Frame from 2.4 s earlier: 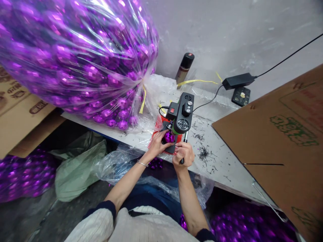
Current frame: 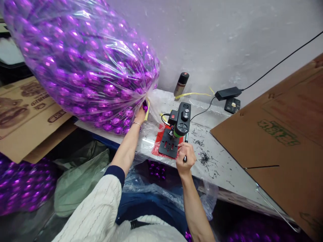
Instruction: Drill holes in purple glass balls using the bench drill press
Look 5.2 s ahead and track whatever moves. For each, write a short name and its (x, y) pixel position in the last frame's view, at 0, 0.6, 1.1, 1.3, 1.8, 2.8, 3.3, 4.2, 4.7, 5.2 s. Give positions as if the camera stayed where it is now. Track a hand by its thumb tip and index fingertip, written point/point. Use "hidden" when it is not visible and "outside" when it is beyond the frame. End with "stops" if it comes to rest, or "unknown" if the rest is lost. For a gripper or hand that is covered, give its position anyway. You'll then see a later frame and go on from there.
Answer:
drill press lever with black grip: (185, 159) (185, 159) (186, 159) (186, 159) (194, 151) (193, 154) (192, 154) (191, 155) (186, 159) (183, 160)
shiny purple ball: (145, 106) (149, 122) (164, 142) (168, 145) (170, 142) (168, 141) (167, 139) (172, 141) stops
left hand: (145, 110)/(142, 102) (147, 119)/(149, 120) (169, 145)/(164, 137) (170, 151)/(166, 139) (173, 147)/(169, 137) (170, 145)/(168, 136) (168, 140)/(167, 134) (175, 146)/(171, 136) stops
right hand: (183, 149)/(177, 153) (183, 149)/(177, 153) (183, 148)/(177, 152) (183, 149)/(178, 152) (190, 138)/(184, 144) (189, 142)/(182, 147) (189, 142)/(182, 148) (188, 143)/(182, 147) (183, 149)/(177, 152) (182, 151)/(176, 153)

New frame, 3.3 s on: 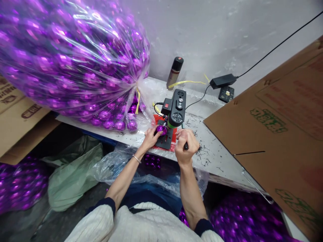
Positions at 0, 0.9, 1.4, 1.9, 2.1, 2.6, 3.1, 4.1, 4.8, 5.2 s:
drill press lever with black grip: (186, 146) (185, 147) (180, 151) (177, 152) (177, 153) (177, 153) (186, 146) (180, 150) stops
shiny purple ball: (161, 130) (165, 133) (165, 134) (165, 134) (165, 134) (165, 133) (162, 141) hidden hidden hidden
shiny purple ball: hidden hidden hidden hidden hidden hidden hidden (141, 111) (161, 132) (166, 134)
left hand: (162, 132)/(161, 126) (169, 138)/(165, 127) (167, 138)/(164, 128) (167, 139)/(164, 128) (167, 139)/(164, 128) (167, 138)/(164, 129) (166, 149)/(160, 135) (145, 112)/(141, 105) (164, 136)/(160, 128) (167, 139)/(163, 129)
right hand: (183, 134)/(176, 141) (182, 135)/(175, 140) (177, 141)/(171, 144) (176, 143)/(170, 146) (176, 144)/(170, 146) (175, 144)/(170, 146) (183, 135)/(176, 141) (178, 139)/(172, 145) stops

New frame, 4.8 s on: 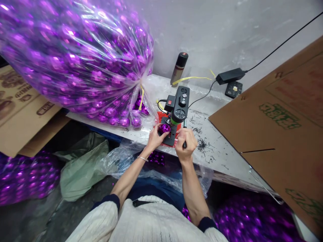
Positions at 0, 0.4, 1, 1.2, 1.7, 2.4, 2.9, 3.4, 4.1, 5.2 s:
drill press lever with black grip: (185, 145) (186, 145) (181, 148) (181, 148) (180, 148) (185, 144) (184, 145) (192, 138) (190, 141) (181, 148)
shiny purple ball: (165, 128) (170, 131) (169, 131) (169, 131) (169, 131) (165, 151) hidden hidden hidden hidden
shiny purple ball: hidden hidden hidden hidden hidden hidden hidden (158, 130) (168, 129) (169, 131)
left hand: (168, 133)/(163, 124) (171, 136)/(167, 125) (171, 136)/(168, 125) (171, 136)/(167, 125) (171, 136)/(167, 125) (166, 161)/(162, 145) (149, 113)/(152, 109) (159, 129)/(156, 124) (170, 134)/(165, 125) (171, 135)/(167, 126)
right hand: (182, 134)/(176, 138) (182, 134)/(176, 138) (179, 138)/(174, 141) (179, 139)/(174, 141) (179, 139)/(173, 141) (183, 132)/(177, 137) (182, 134)/(175, 140) (188, 126)/(180, 133) (187, 128)/(180, 134) (179, 139)/(174, 141)

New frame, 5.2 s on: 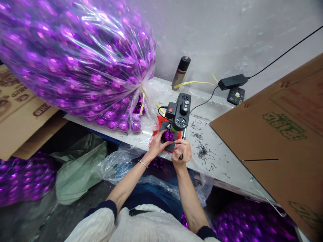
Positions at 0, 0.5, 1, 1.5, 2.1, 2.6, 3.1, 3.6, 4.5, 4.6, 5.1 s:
drill press lever with black grip: (181, 157) (180, 156) (189, 151) (184, 155) (183, 154) (191, 150) (191, 149) (190, 150) (192, 149) (192, 150) (181, 156)
shiny purple ball: hidden hidden hidden hidden (144, 110) (161, 137) (165, 134) (162, 131) (169, 135) stops
left hand: (171, 141)/(167, 130) (171, 140)/(167, 131) (170, 140)/(166, 129) (151, 137)/(154, 132) (149, 115)/(144, 103) (162, 136)/(161, 132) (168, 138)/(165, 131) (163, 131)/(164, 128) (172, 140)/(169, 130) stops
right hand: (179, 147)/(174, 149) (179, 147)/(174, 149) (187, 140)/(179, 145) (182, 143)/(175, 148) (182, 143)/(175, 148) (188, 137)/(180, 144) (188, 137)/(180, 143) (188, 138)/(179, 143) (189, 136)/(181, 143) (189, 137)/(181, 143) (180, 146)/(174, 149)

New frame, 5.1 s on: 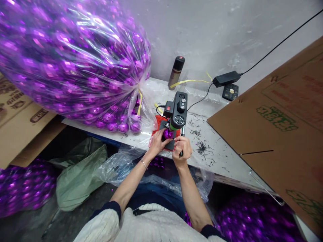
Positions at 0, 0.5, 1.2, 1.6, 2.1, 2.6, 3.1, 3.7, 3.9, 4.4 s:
drill press lever with black grip: (181, 153) (181, 153) (182, 153) (186, 150) (183, 152) (183, 151) (187, 149) (191, 146) stops
shiny purple ball: (168, 134) (168, 134) (167, 134) (163, 158) hidden hidden hidden hidden hidden hidden
shiny purple ball: hidden hidden hidden hidden hidden (144, 112) (156, 132) (166, 134) (165, 134) (163, 132)
left hand: (171, 138)/(167, 129) (171, 138)/(167, 129) (171, 138)/(168, 129) (168, 170)/(164, 150) (137, 109)/(136, 110) (149, 116)/(144, 108) (158, 132)/(153, 126) (170, 138)/(164, 128) (168, 137)/(163, 128) (164, 134)/(161, 127)
right hand: (180, 144)/(173, 146) (179, 144)/(174, 146) (181, 143)/(175, 147) (184, 138)/(177, 143) (180, 141)/(175, 146) (181, 141)/(175, 146) (184, 138)/(178, 143) (186, 134)/(179, 140) (186, 135)/(178, 139) (186, 135)/(179, 142)

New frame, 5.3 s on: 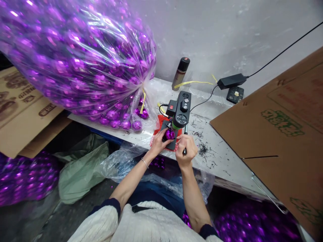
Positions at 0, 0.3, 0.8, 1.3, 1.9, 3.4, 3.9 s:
drill press lever with black grip: (185, 151) (182, 153) (181, 153) (180, 152) (186, 150) (190, 147) (183, 152)
shiny purple ball: (170, 134) (170, 134) (169, 134) (170, 133) (159, 165) hidden hidden
shiny purple ball: (144, 114) (144, 114) (144, 114) (144, 114) (144, 114) (169, 135) (170, 134)
left hand: (172, 139)/(169, 128) (172, 140)/(168, 129) (172, 139)/(168, 128) (172, 139)/(169, 129) (166, 168)/(163, 153) (172, 139)/(168, 129) (173, 139)/(168, 129)
right hand: (182, 140)/(176, 143) (180, 143)/(175, 145) (179, 144)/(174, 146) (180, 144)/(174, 148) (184, 139)/(177, 145) (187, 135)/(181, 142) (182, 141)/(176, 144)

